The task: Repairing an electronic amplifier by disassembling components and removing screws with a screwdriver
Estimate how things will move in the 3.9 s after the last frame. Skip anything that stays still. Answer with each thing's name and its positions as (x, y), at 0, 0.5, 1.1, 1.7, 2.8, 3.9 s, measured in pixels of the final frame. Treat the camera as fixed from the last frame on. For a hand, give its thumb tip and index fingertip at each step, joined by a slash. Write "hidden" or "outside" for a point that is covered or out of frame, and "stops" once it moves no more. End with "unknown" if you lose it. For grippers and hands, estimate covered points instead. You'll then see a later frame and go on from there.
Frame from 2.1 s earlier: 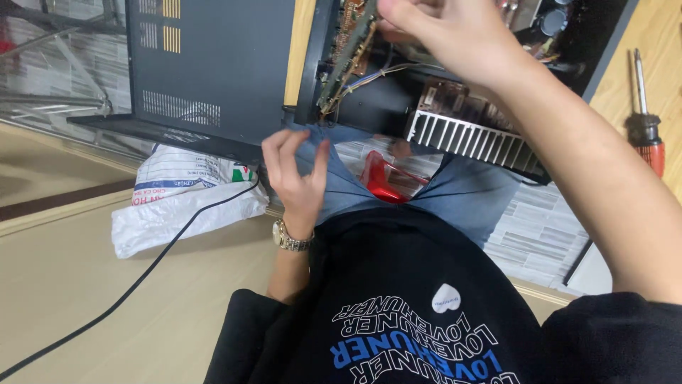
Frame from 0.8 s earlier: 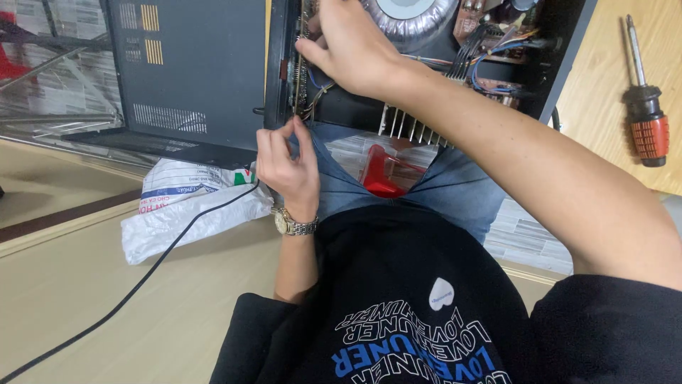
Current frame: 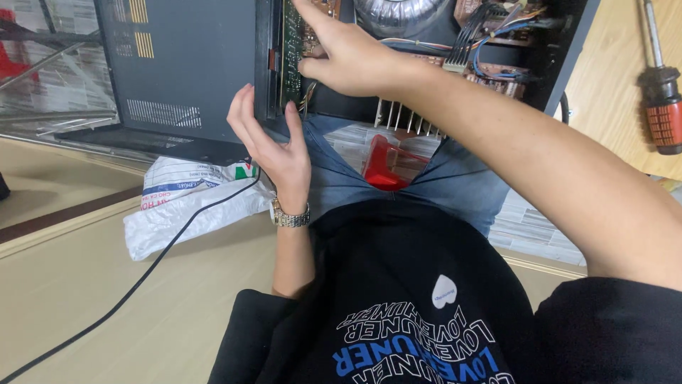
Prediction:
narrow green circuit board: (290, 51) (277, 54) (280, 54) (277, 37) (275, 35) (286, 4)
left hand: (292, 107)/(254, 87) (276, 95)/(241, 84) (281, 99)/(243, 81) (277, 95)/(246, 80) (274, 96)/(251, 88) (276, 27)/outside
right hand: (311, 68)/outside (281, 37)/(296, 33) (279, 29)/(283, 42) (289, 39)/(291, 31) (290, 30)/outside (292, 25)/outside

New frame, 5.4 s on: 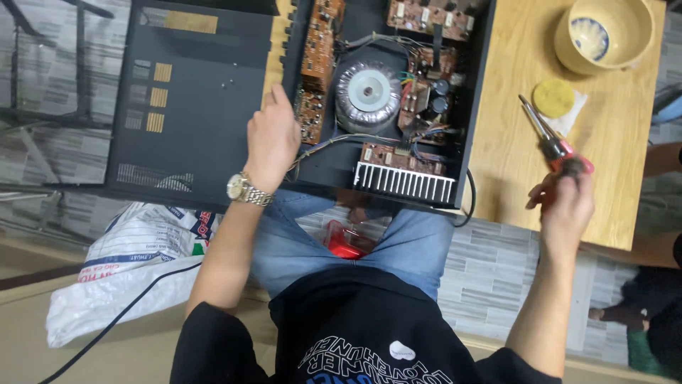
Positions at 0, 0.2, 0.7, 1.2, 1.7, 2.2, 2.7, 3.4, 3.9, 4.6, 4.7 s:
screwdriver with orange and black handle: (571, 169) (476, 160) (304, 114) (300, 110) (295, 110) (295, 119) (293, 127) (296, 120) (293, 126) stops
small metal screw: hidden hidden hidden hidden hidden hidden (238, 73) (237, 66) (225, 69) stops
left hand: (285, 119)/(276, 92) (284, 125)/(278, 92) (292, 128)/(282, 99) (216, 86)/(210, 85) (225, 84)/(216, 81) (203, 37)/(194, 37) (224, 47)/(220, 38) (229, 60)/(226, 52) (218, 68)/(222, 59) stops
right hand: (564, 181)/(561, 161) (487, 166)/(455, 179) (300, 118)/(298, 121) (295, 115)/(291, 124) (295, 124)/(290, 113) (299, 135)/(290, 123) (299, 144)/(288, 132) (302, 138)/(290, 132) (295, 139)/(286, 129) (293, 142)/(281, 135) (294, 142)/(282, 136)

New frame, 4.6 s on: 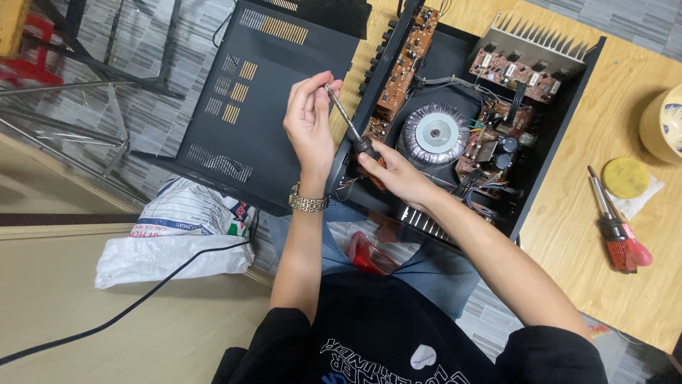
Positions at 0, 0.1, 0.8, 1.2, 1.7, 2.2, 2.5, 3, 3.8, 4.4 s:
narrow green circuit board: hidden hidden hidden hidden (356, 162) (356, 162) (356, 162) (367, 173) (368, 171) (355, 159)
screwdriver with orange and black handle: (362, 145) (363, 145) (365, 144) (364, 145) (374, 132) (360, 140) (361, 138) (369, 157) (397, 183) (418, 203)
small metal screw: (326, 86) (327, 86) (333, 80) (330, 79) (343, 59) hidden hidden hidden hidden (358, 175)
left hand: (320, 87)/(329, 73) (321, 87)/(331, 73) (331, 92)/(336, 71) (327, 97)/(321, 72) (357, 187)/(329, 153) (332, 191)/(320, 169) (333, 185)/(320, 169) (333, 179)/(317, 167) stops
right hand: (363, 163)/(352, 152) (364, 163)/(353, 153) (362, 158)/(357, 144) (362, 161)/(356, 142) (370, 152)/(366, 137) (357, 153)/(352, 149) (357, 151)/(350, 143) (355, 151)/(344, 158) (354, 151)/(343, 148) (428, 216)/(436, 203)

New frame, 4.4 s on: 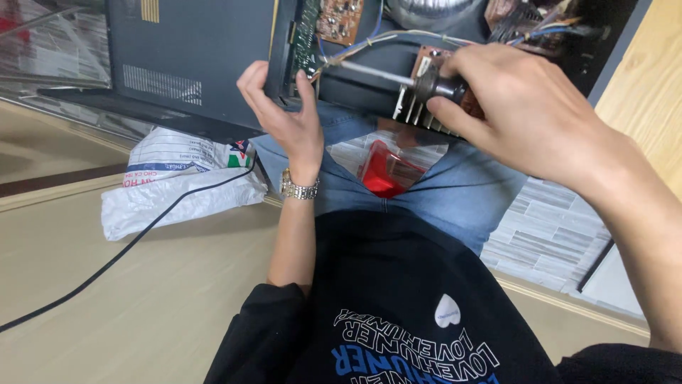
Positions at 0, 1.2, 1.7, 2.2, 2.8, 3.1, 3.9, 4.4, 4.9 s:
narrow green circuit board: (306, 32) (316, 27) (322, 16) (320, 9) (316, 17) (315, 20) (321, 23) (325, 30) (324, 29)
screwdriver with orange and black handle: (428, 85) (379, 108) (377, 107) (383, 101) (384, 99) (383, 100) (388, 101) (395, 101) (396, 103)
small metal screw: (323, 60) (312, 80) (311, 76) (309, 74) (311, 77) (311, 77) (319, 78) stops
left hand: (303, 74)/(274, 64) (309, 78)/(283, 68) (311, 79)/(286, 68) (311, 83)/(282, 64) (315, 81)/(287, 67) (314, 83)/(286, 67) (321, 86)/(297, 70) stops
right hand: (446, 104)/(458, 80) (392, 114)/(402, 108) (402, 108)/(403, 101) (392, 109)/(407, 82) (384, 108)/(404, 73) (398, 113)/(407, 78) (412, 104)/(407, 80) (401, 112)/(423, 101) (400, 114)/(419, 97)

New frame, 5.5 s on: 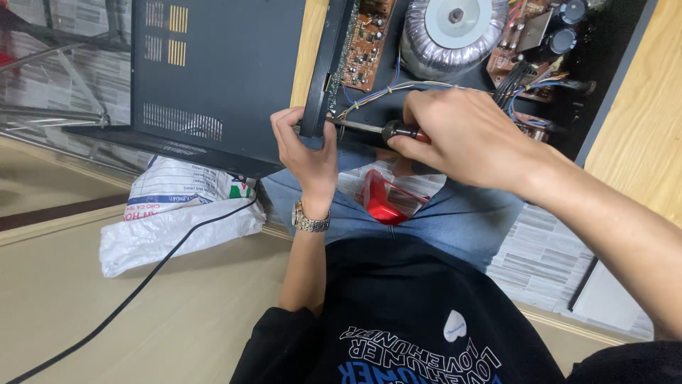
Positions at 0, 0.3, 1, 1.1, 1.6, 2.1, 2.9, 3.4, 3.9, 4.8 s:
narrow green circuit board: (340, 73) (338, 73) (339, 81) (341, 82) (335, 88) (340, 84) (342, 100) (348, 92) (341, 63) hidden
screwdriver with orange and black handle: (394, 132) (393, 141) (609, 156) (546, 103) (358, 42) (358, 43) (354, 37) (376, 38) (426, 89) (442, 143)
left hand: (328, 125)/(307, 113) (327, 126)/(306, 112) (328, 128)/(305, 120) (329, 129)/(307, 122) (325, 125)/(304, 126) (331, 123)/(311, 121) (334, 64)/(314, 17) (335, 62)/(318, 8) (330, 64)/(315, 6) (341, 64)/(326, 26)
right hand: (398, 141)/(425, 133) (400, 146)/(432, 141) (552, 179)/(568, 172) (495, 132)/(482, 111) (330, 69)/(345, 65) (335, 62)/(343, 69) (338, 53)/(339, 53) (357, 62)/(359, 49) (439, 99)/(442, 95) (456, 155)/(479, 136)

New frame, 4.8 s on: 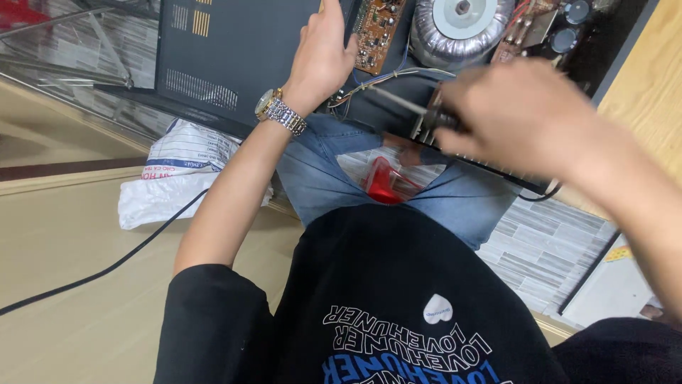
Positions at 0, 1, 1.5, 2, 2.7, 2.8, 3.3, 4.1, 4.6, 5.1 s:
screwdriver with orange and black handle: (437, 117) (392, 122) (397, 122) (395, 120) (393, 116) (391, 119) (399, 111) (399, 120) stops
left hand: (351, 38)/outside (360, 34)/(358, 6) (360, 32)/(357, 7) (359, 36)/(357, 3) (355, 35)/outside (353, 34)/outside (355, 33)/outside (353, 37)/outside (350, 37)/outside (353, 38)/outside
right hand: (448, 129)/(473, 113) (401, 134)/(409, 120) (401, 149)/(415, 118) (420, 119)/(418, 111) (409, 130)/(413, 95) (413, 115)/(411, 110) (397, 116)/(413, 97) (432, 134)/(448, 115) (437, 131)/(436, 113) (422, 143)/(439, 106)

